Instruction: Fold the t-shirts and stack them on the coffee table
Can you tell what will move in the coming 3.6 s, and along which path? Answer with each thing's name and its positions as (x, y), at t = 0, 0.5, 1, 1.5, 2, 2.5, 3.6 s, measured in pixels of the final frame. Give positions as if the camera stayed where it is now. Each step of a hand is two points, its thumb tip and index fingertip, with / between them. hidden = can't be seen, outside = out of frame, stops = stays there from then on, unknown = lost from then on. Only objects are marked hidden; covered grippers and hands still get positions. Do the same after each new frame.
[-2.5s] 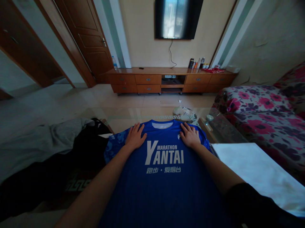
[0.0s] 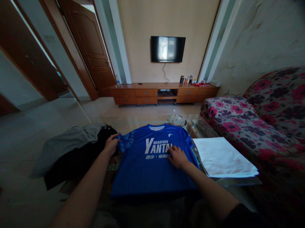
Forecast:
right hand: (170, 157)/(168, 152) (170, 157)/(168, 152) (170, 157)/(168, 152) (169, 157)/(169, 152) (169, 158)/(169, 152) (168, 157)/(168, 150) (135, 131)/(134, 130)

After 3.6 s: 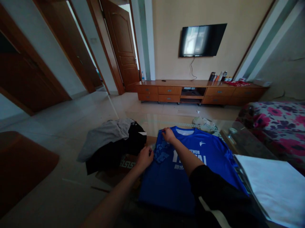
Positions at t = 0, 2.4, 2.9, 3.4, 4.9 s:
left hand: (152, 152)/(152, 154) (149, 156)/(153, 153) (149, 158)/(153, 154) (149, 157)/(153, 152) (151, 164)/(155, 162)
right hand: (163, 133)/(162, 131) (168, 137)/(170, 141) (171, 140)/(172, 143) (173, 144)/(175, 141) (158, 139)/(158, 133)

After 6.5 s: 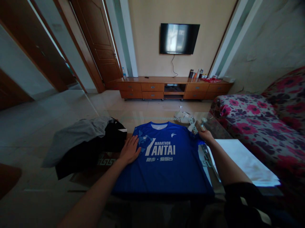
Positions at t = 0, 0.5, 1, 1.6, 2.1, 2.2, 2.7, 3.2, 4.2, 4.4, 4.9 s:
left hand: (140, 148)/(140, 139) (142, 149)/(142, 141) (143, 149)/(142, 141) (143, 149)/(142, 140) (142, 149)/(142, 140) (142, 149)/(142, 140) (142, 149)/(142, 141) (143, 149)/(142, 141) (144, 146)/(144, 139) (144, 145)/(144, 138) (145, 140)/(142, 134)
right hand: (196, 134)/(197, 133) (202, 132)/(206, 134) unknown

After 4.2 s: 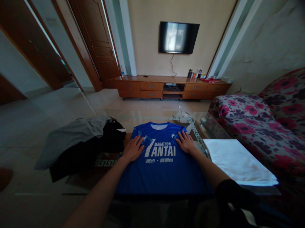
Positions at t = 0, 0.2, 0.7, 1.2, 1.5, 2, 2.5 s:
left hand: (144, 147)/(143, 139) (144, 146)/(143, 138) (145, 140)/(142, 134) (143, 134)/(137, 128) (143, 135)/(137, 128) (142, 136)/(138, 129) (140, 140)/(137, 134)
right hand: (177, 140)/(179, 133) (176, 138)/(179, 131) (175, 136)/(179, 129) (176, 132)/(182, 127) unknown

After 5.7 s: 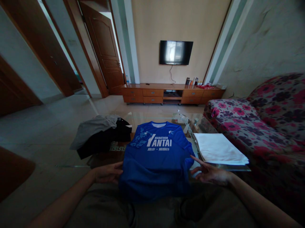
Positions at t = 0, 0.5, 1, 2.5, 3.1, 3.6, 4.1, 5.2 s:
blue Yantai Marathon t-shirt: (158, 157) (158, 153) (159, 155) (161, 152) (162, 151) (161, 148) (161, 147) (161, 145)
left hand: (122, 171)/(131, 164) (125, 176)/(135, 163) (124, 175)/(133, 165) (125, 165)/(130, 162) (128, 159)/(132, 152) (132, 153)/(133, 147) (130, 168)/(135, 161) (121, 155)/(122, 152)
right hand: (204, 179)/(193, 158) (197, 188)/(188, 181) (198, 183)/(193, 180) (202, 168)/(198, 167) (199, 163)/(194, 152) (196, 157)/(193, 153) (201, 171)/(196, 162) (215, 151)/(216, 153)

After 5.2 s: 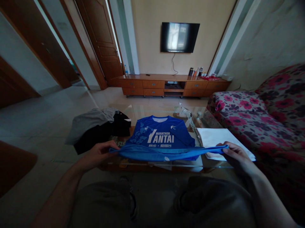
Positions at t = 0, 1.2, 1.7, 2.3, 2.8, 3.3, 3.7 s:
blue Yantai Marathon t-shirt: (162, 142) (160, 152) (161, 151) (163, 150) (162, 145) stops
right hand: (224, 151)/(225, 153) (244, 168)/(245, 169) unknown

